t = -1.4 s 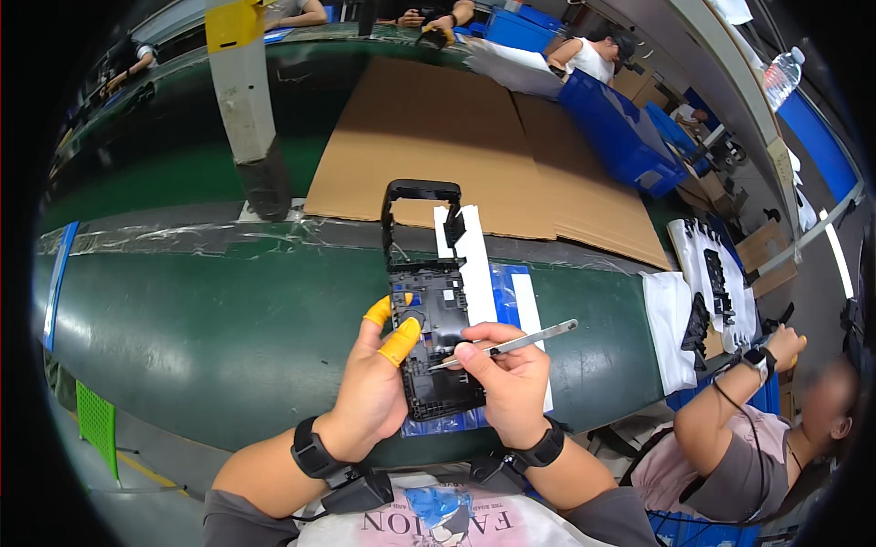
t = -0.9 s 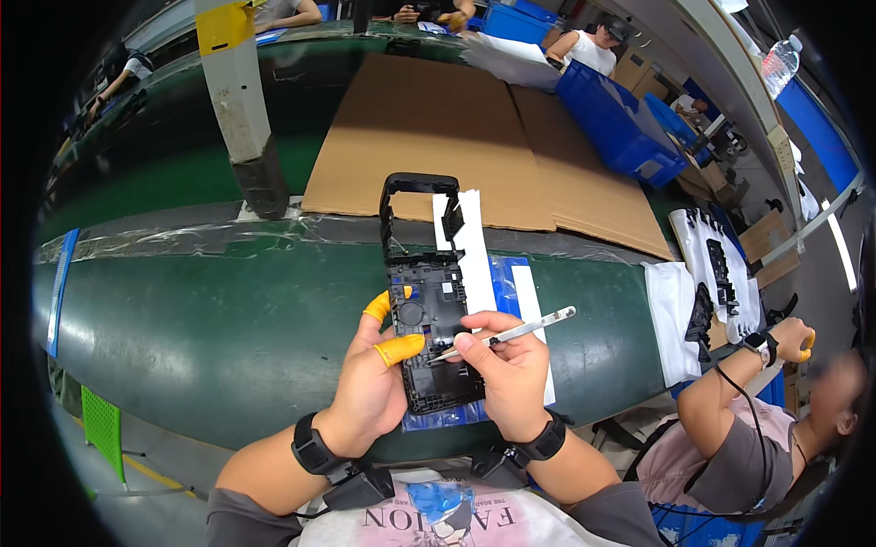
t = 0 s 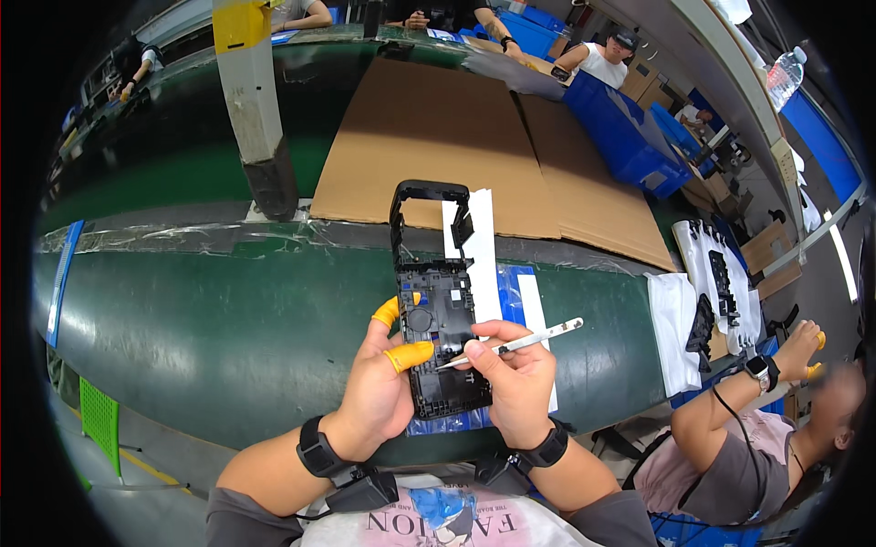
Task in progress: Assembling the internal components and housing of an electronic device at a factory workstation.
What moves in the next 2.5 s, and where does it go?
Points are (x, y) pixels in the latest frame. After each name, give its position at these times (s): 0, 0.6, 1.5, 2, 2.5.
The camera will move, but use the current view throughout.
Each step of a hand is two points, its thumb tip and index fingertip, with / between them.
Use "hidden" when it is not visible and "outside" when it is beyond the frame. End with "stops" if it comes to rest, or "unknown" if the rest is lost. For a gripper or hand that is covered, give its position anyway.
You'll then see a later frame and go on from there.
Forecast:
left hand: (428, 346)/(416, 296) (428, 349)/(416, 300) (426, 347)/(414, 299) (428, 347)/(414, 297) (438, 372)/(420, 293)
right hand: (472, 348)/(476, 324) (472, 348)/(476, 325) (472, 348)/(476, 324) (471, 349)/(475, 325) (505, 339)/(507, 319)

